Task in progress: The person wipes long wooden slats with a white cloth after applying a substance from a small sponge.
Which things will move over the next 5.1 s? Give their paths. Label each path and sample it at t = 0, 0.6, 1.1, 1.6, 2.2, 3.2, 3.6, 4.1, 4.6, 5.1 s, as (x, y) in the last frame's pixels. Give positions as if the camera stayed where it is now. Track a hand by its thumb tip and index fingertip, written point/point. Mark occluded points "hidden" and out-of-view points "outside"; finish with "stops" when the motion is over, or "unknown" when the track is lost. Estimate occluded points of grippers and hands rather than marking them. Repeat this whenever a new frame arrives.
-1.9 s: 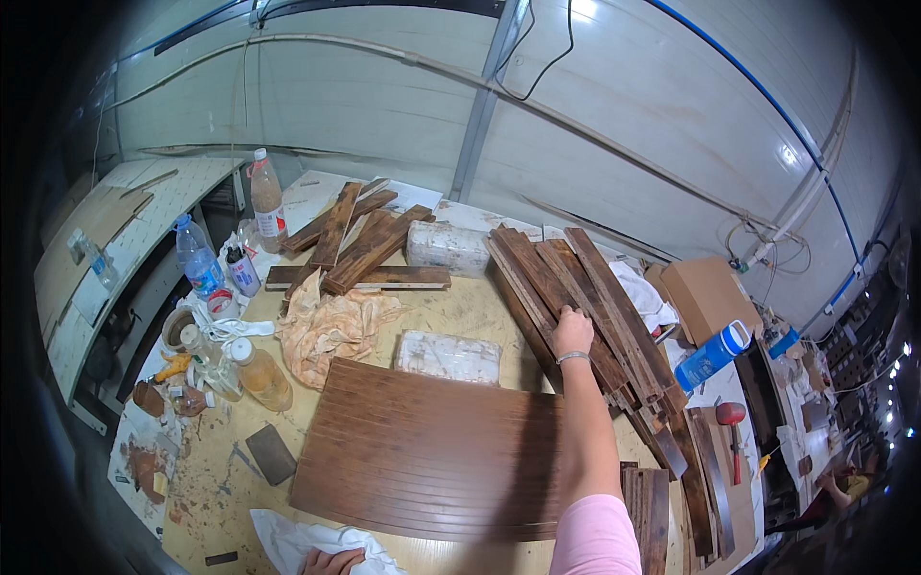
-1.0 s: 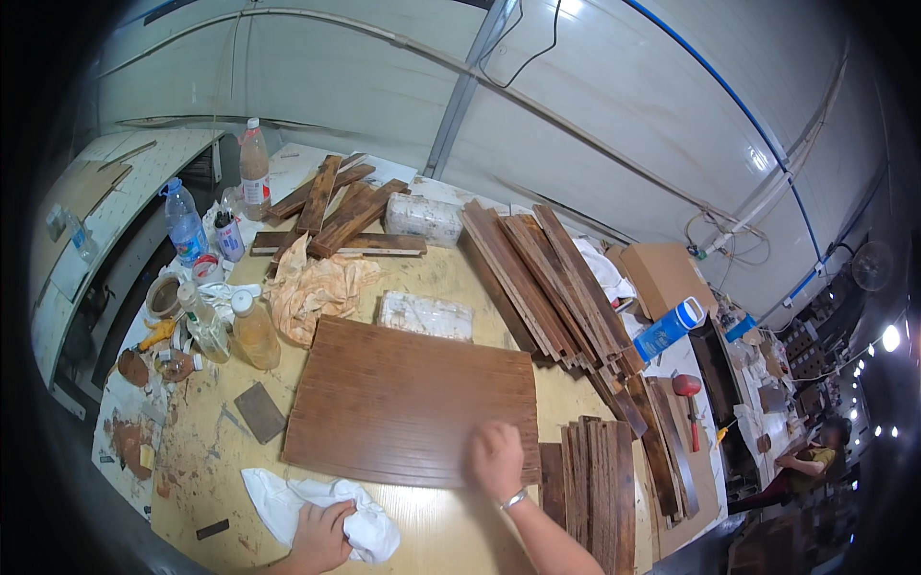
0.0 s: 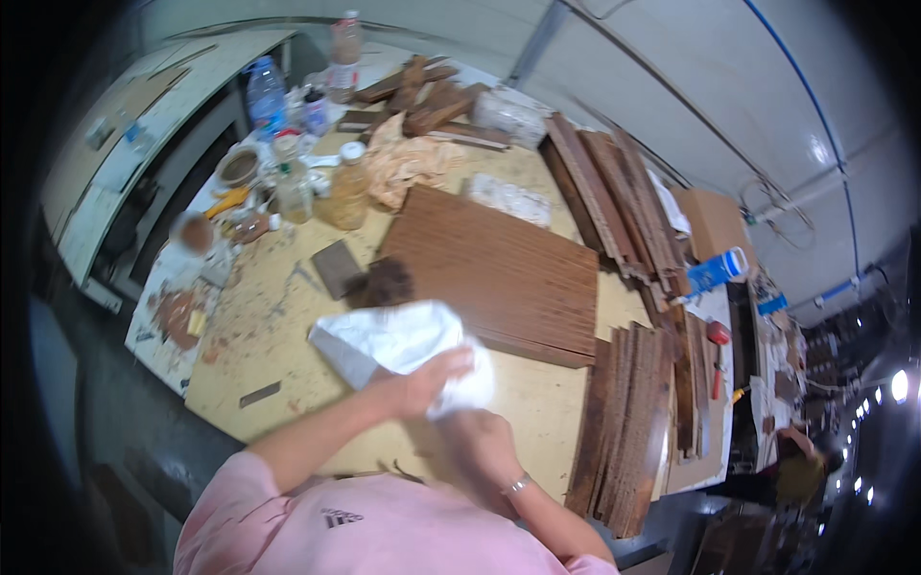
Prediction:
white cloth: (406, 349) (447, 436) (426, 402) (391, 380) stops
small yellow sponge: (196, 322) (196, 322) (196, 322) (196, 322) (201, 318) (423, 311) (480, 376) (504, 406) (526, 448) (477, 291)
dark mottled wooden slat: (439, 377) (571, 342) (597, 335) (538, 359) (470, 340) (475, 371) (496, 345) (552, 295) (554, 329) (489, 347)
left hand: (442, 384)/(466, 364) (459, 469)/(486, 468) (437, 445)/(465, 447) (283, 314)/(284, 305) (208, 324)/(199, 309) (415, 301)/(415, 301) (469, 381)/(468, 380) (492, 420)/(493, 413) (505, 450)/(512, 436) (467, 295)/(466, 290)
right hand: (462, 414)/(463, 420) (581, 366)/(561, 362) (610, 346)/(593, 336) (553, 368)/(539, 363) (487, 374)/(481, 386) (494, 420)/(488, 429) (514, 386)/(502, 389) (566, 301)/(551, 304) (551, 311)/(543, 325) (488, 364)/(478, 392)

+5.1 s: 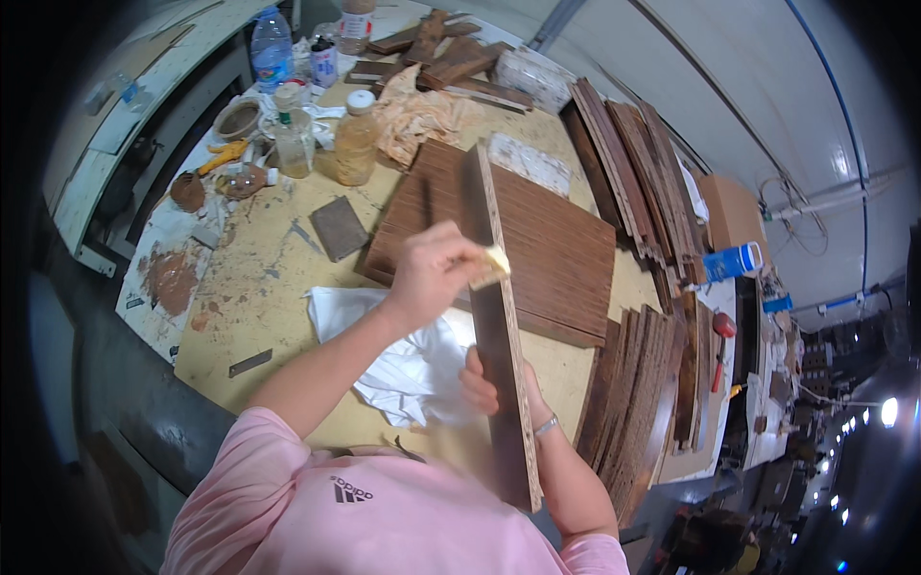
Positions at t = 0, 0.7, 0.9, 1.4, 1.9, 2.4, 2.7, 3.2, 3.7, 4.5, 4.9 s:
white cloth: (403, 362) (403, 362) (403, 362) (423, 332) (516, 384) (480, 378) (476, 292) (416, 207) (494, 390) (495, 397) (525, 341)
small yellow sponge: (492, 264) (186, 275) (183, 291) stops
dark mottled wooden slat: (498, 323) (452, 358) (464, 332) (516, 338) (553, 313) (598, 282) (573, 304) (487, 348) (575, 306) (597, 303) (534, 325)
left hand: (478, 265)/(477, 260) (190, 275)/(182, 271) (245, 283)/(230, 258) (418, 349)/(435, 332) (523, 417)/(533, 410) (474, 426)/(501, 421) (484, 366)/(503, 330) (414, 165)/(412, 155) (528, 364)/(537, 336) (504, 400)/(509, 341) (516, 377)/(552, 334)
right hand: (494, 341)/(482, 372) (486, 399)/(486, 417) (492, 369)/(496, 390) (529, 364)/(516, 376) (559, 340)/(547, 350) (600, 300)/(583, 310) (579, 321)/(564, 336) (514, 395)/(512, 416) (569, 338)/(556, 348) (608, 319)/(588, 323) (544, 351)/(530, 360)

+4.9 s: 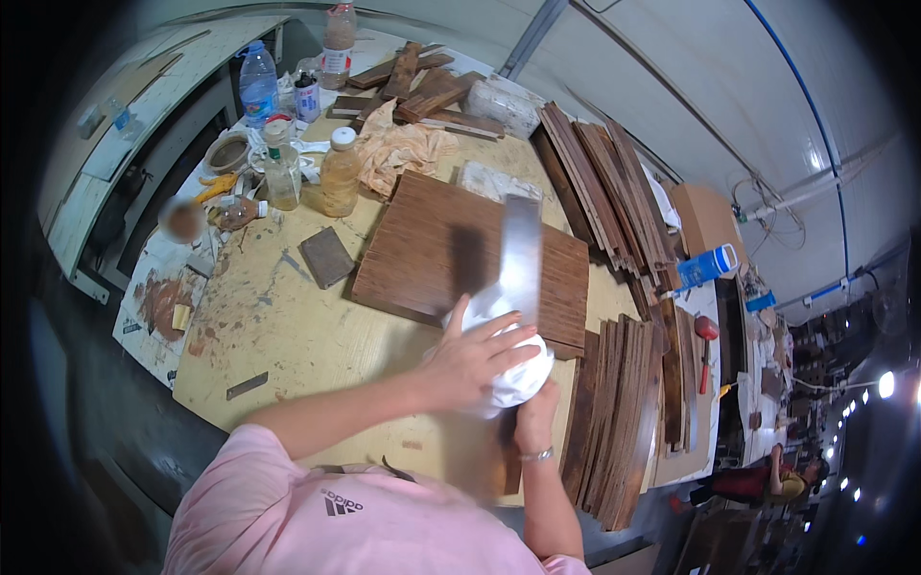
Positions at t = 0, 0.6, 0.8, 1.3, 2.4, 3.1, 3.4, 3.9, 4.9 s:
white cloth: (507, 352) (511, 381) (463, 250) (513, 361) (412, 392) (381, 263) (488, 361) (481, 379) (398, 346)
dark mottled wooden slat: (515, 338) (503, 375) (486, 402) (537, 386) (584, 410) stops
dark brown wooden slat: hidden hidden hidden (473, 329) (472, 325) (408, 360) (480, 314) (537, 298) (555, 344)
left hand: (501, 387)/(531, 344) (512, 413)/(546, 382) (457, 237)/(457, 223) (496, 351)/(506, 316) (400, 381)/(398, 357) (373, 257)/(369, 231) (480, 393)/(501, 366) (472, 421)/(495, 405) (187, 323)/(177, 306)
right hand: (526, 362)/(514, 372) (510, 418)/(490, 445) (512, 438)/(485, 474) (559, 383)/(505, 379) (504, 351)/(526, 334) (478, 428)/(486, 445) (508, 365)/(498, 380) (558, 309)/(536, 312) (563, 342)/(560, 333)

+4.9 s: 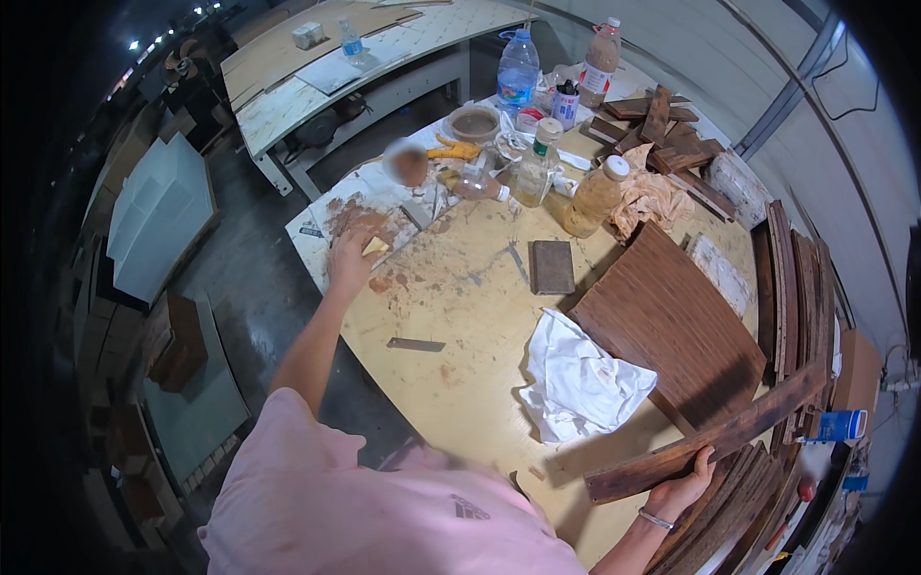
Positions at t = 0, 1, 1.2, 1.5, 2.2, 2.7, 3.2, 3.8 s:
small yellow sponge: (376, 249) (657, 453) (655, 474) (599, 497) (682, 328) (667, 425) (679, 340) (653, 493)
dark brown wooden slat: (712, 444) (710, 426) (720, 430) (724, 435) (658, 423) (669, 442) (643, 446) (699, 406)
left hand: (374, 255)/(371, 236) (638, 448)/(644, 439) (637, 471)/(643, 464) (581, 495)/(593, 489) (667, 322)/(664, 316) (649, 429)/(646, 424) (666, 337)/(660, 333) (636, 500)/(640, 489)
right hand: (713, 445)/(712, 434) (693, 436)/(687, 431) (710, 436)/(702, 430) (722, 434)/(716, 427) (638, 463)/(633, 457) (645, 465)/(634, 477) (615, 477)/(603, 497) (685, 404)/(670, 417)

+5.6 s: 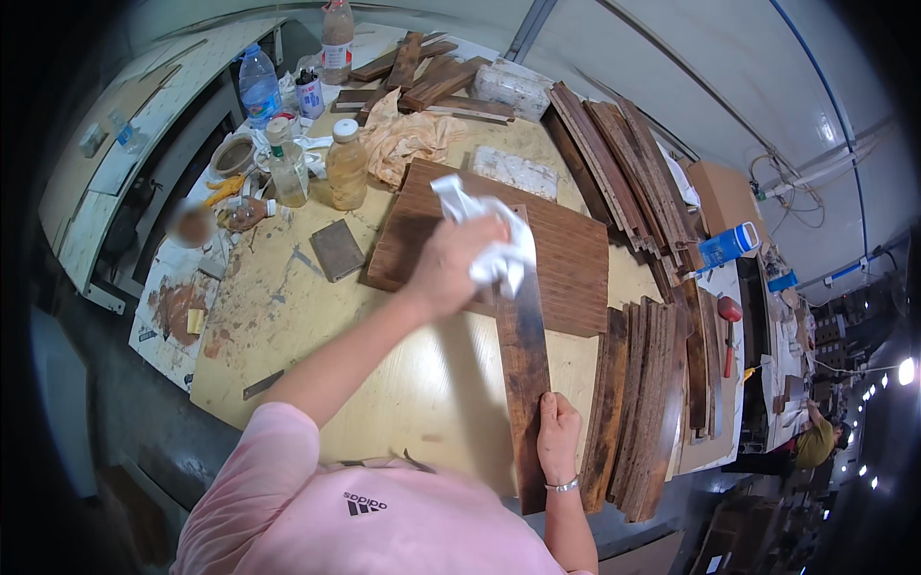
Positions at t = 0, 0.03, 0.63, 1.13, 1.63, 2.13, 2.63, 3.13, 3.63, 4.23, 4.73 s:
white cloth: (492, 239) (502, 258) (523, 382) (538, 377) (463, 286) (433, 374) (392, 378) (403, 243) (493, 437) (517, 413) (531, 378)
dark brown wooden slat: (524, 356) (525, 356) (592, 295) (548, 341) (571, 388) (609, 403) stops
orange-grained wooden slat: hidden hidden hidden hidden hidden (485, 308) (481, 314) (448, 361) (582, 319) (574, 332) (548, 363)
left hand: (500, 278)/(511, 253) (503, 293)/(516, 267) (495, 436)/(529, 434) (550, 460)/(573, 414) (447, 261)/(448, 249) (428, 355)/(429, 342) (381, 354)/(381, 338) (408, 245)/(402, 236) (467, 442)/(499, 454) (503, 405)/(519, 379) (525, 408)/(534, 357)
right hand: (549, 392)/(544, 414) (549, 393)/(543, 411) (605, 319)/(591, 345) (554, 354)/(526, 363) (553, 427)/(571, 414) (567, 376)/(589, 354) (506, 334)/(518, 323) (497, 422)/(503, 441) (591, 336)/(572, 335) (602, 330)/(546, 304) (577, 355)/(533, 340)

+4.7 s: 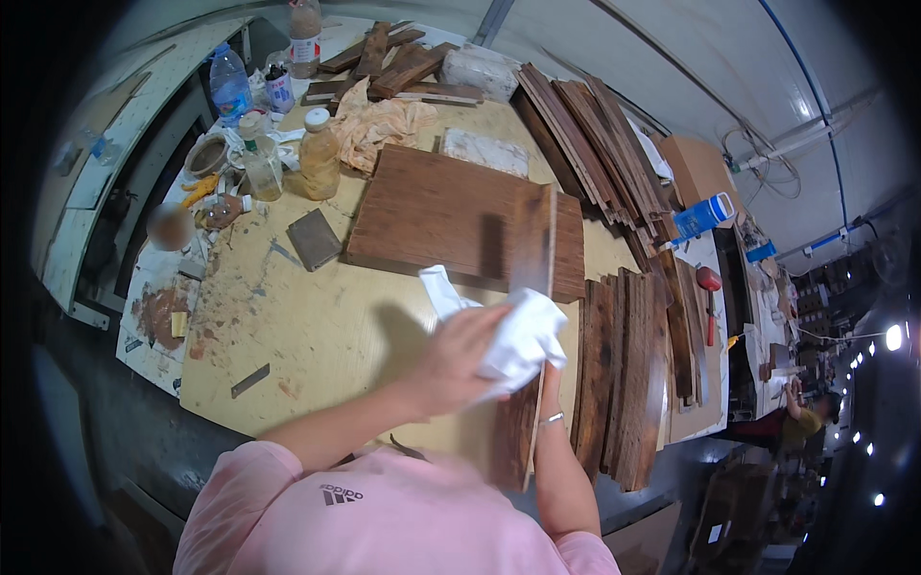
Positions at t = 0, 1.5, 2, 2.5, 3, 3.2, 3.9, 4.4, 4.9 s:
white cloth: (509, 336) (398, 350) (404, 315) (472, 346) (487, 361) (456, 244) (465, 350) (398, 335) (398, 335)
orange-grained wooden slat: (528, 333) (596, 366) stops
glossy brown wooden slat: (458, 277) (465, 276) (440, 313) (469, 336) (497, 320) (470, 323) (566, 263) (553, 294) (469, 308)
left hand: (509, 379)/(513, 326) (378, 331)/(376, 315) (407, 341)/(397, 299) (468, 363)/(480, 339) (481, 388)/(488, 356) (463, 273)/(458, 231) (455, 388)/(484, 376) (262, 293)/(259, 281) (187, 329)/(176, 319)
right hand: (557, 326)/(512, 314) (486, 301)/(500, 282) (450, 323)/(462, 328) (494, 345)/(483, 347) (507, 344)/(500, 340) (494, 339)/(485, 351) (582, 278)/(565, 275) (565, 297)/(561, 281) (496, 347)/(490, 339)

